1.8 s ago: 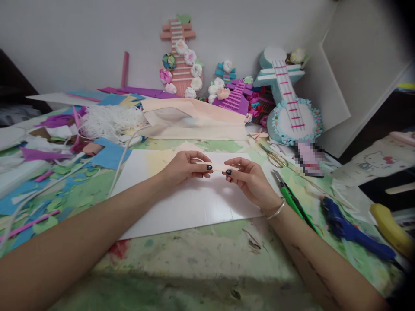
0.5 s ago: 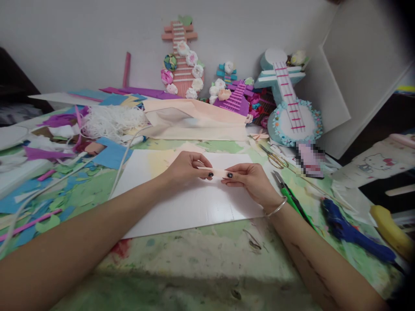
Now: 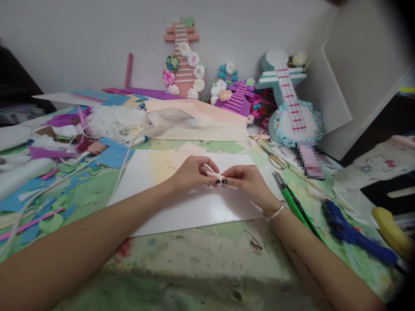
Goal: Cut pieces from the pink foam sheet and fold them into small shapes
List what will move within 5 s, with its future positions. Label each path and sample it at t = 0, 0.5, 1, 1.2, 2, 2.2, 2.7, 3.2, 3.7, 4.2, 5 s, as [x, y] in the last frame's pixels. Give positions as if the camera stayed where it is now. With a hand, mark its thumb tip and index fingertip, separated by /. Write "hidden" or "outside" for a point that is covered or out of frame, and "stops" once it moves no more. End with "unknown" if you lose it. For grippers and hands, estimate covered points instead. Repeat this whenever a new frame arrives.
pale pink foam piece: [220, 177] [224, 182] [227, 186] [228, 187] [229, 188] [230, 189] [228, 188] [228, 188] [226, 180] [226, 170] [223, 170]
left hand: [220, 180]/[218, 174] [222, 180]/[217, 172] [222, 184]/[218, 168] [222, 186]/[219, 169] [223, 188]/[221, 171] [223, 188]/[222, 170] [223, 183]/[220, 167] [224, 182]/[219, 168] [228, 183]/[223, 180] [220, 175]/[218, 173] [216, 170]/[212, 164]
right hand: [221, 181]/[221, 179] [221, 178]/[217, 175] [219, 176]/[217, 177] [219, 178]/[217, 177] [219, 176]/[222, 180] [220, 174]/[223, 178] [224, 172]/[225, 170] [224, 173]/[227, 170] [229, 167]/[231, 166] [232, 165]/[234, 158] [234, 170]/[232, 165]

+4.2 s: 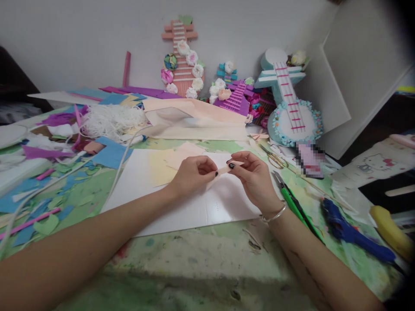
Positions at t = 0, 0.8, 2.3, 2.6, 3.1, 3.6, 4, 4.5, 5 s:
pale pink foam piece: hidden [224, 170] [218, 174] [220, 175] [219, 173] [227, 172] [254, 156] [243, 156] [243, 156]
left hand: [219, 175]/[217, 173] [215, 170]/[211, 163] [202, 173]/[206, 175] [203, 173]/[214, 174] [213, 181]/[218, 180] [204, 174]/[203, 182] [187, 161]/[186, 154] [181, 167]/[185, 164] [180, 164]/[186, 166]
right hand: [231, 164]/[233, 158] [232, 169]/[231, 165] [232, 174]/[226, 174] [232, 174]/[225, 174] [227, 179]/[216, 176] [230, 185]/[221, 186] [237, 174]/[238, 169] [237, 176]/[234, 165] [235, 177]/[232, 166]

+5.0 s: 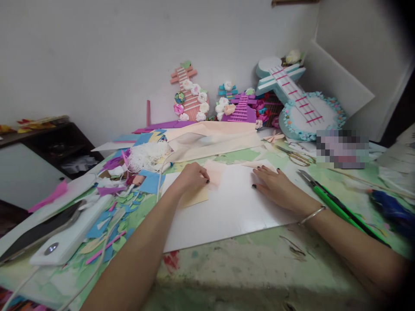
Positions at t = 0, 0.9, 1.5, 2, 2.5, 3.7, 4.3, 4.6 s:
pale pink foam piece: [213, 177] [237, 187] [238, 196] [242, 194] [243, 197] [241, 201] stops
left hand: [205, 181]/[210, 182] [237, 187]/[235, 187] [231, 210]/[235, 190] [232, 201]/[237, 199] [234, 200]/[238, 206] [236, 198]/[237, 195] [235, 198]/[236, 195] [235, 198]/[238, 202]
right hand: [258, 183]/[252, 173] [251, 189]/[235, 185] [251, 198]/[246, 203] [252, 198]/[248, 199] [252, 198]/[248, 202] [244, 198]/[240, 197] [243, 197]/[240, 198] [243, 198]/[241, 201]

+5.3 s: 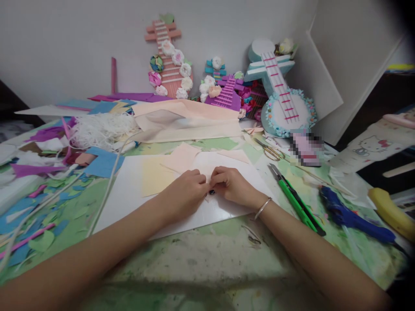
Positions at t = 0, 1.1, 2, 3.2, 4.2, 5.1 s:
pale pink foam piece: [209, 191] [204, 186] [205, 182] [207, 183] [210, 185] [207, 186]
left hand: [206, 191]/[206, 197] [210, 233]/[212, 201] [215, 227]/[214, 199] [215, 227]/[215, 199] [211, 229]/[211, 205] [208, 229]/[211, 199]
right hand: [216, 187]/[207, 193] [214, 187]/[207, 193] [217, 187]/[213, 187] [224, 188]/[217, 183] [223, 187]/[218, 184] [221, 195]/[209, 200]

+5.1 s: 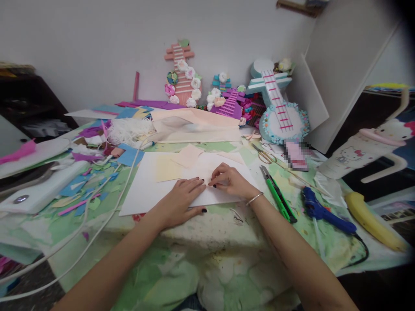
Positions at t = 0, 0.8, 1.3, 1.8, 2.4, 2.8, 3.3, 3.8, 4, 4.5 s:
pale pink foam piece: [206, 177] [206, 177] [207, 177] [204, 176] [201, 180] [202, 181] [202, 182] [204, 185] stops
left hand: [204, 208]/[208, 187] [205, 210]/[209, 185] [201, 202]/[204, 184] [201, 199]/[202, 184] [197, 191]/[202, 190] [194, 189]/[199, 187] [191, 191]/[198, 191] [194, 185]/[201, 186] [199, 186]/[204, 185] [199, 189]/[204, 185]
right hand: [216, 185]/[206, 187] [216, 189]/[208, 192] [222, 176]/[214, 178] [218, 177]/[209, 173] [207, 189]/[204, 188] [212, 183]/[209, 185] [212, 189]/[208, 191] [215, 186]/[207, 193] [214, 185]/[206, 190] [211, 188]/[209, 186]

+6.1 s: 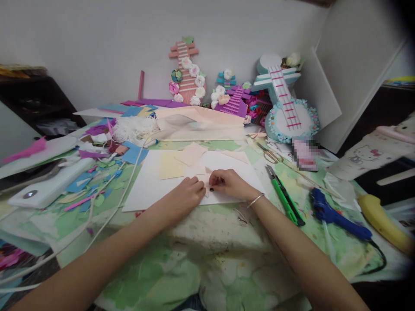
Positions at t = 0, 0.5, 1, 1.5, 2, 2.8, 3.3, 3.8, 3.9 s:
left hand: [199, 197]/[204, 196] [207, 217]/[207, 192] [208, 219]/[208, 195] [209, 223]/[212, 195] [209, 222]/[212, 195] [216, 219]/[213, 194] [209, 223]/[210, 196] [205, 224]/[208, 196] [205, 225]/[208, 196]
right hand: [214, 187]/[211, 186] [213, 187]/[211, 187] [212, 187]/[211, 187] [213, 187]/[211, 187] [215, 188]/[214, 184] [216, 187]/[217, 182] [216, 187]/[217, 184] [218, 204]/[204, 199] [219, 208]/[204, 199]

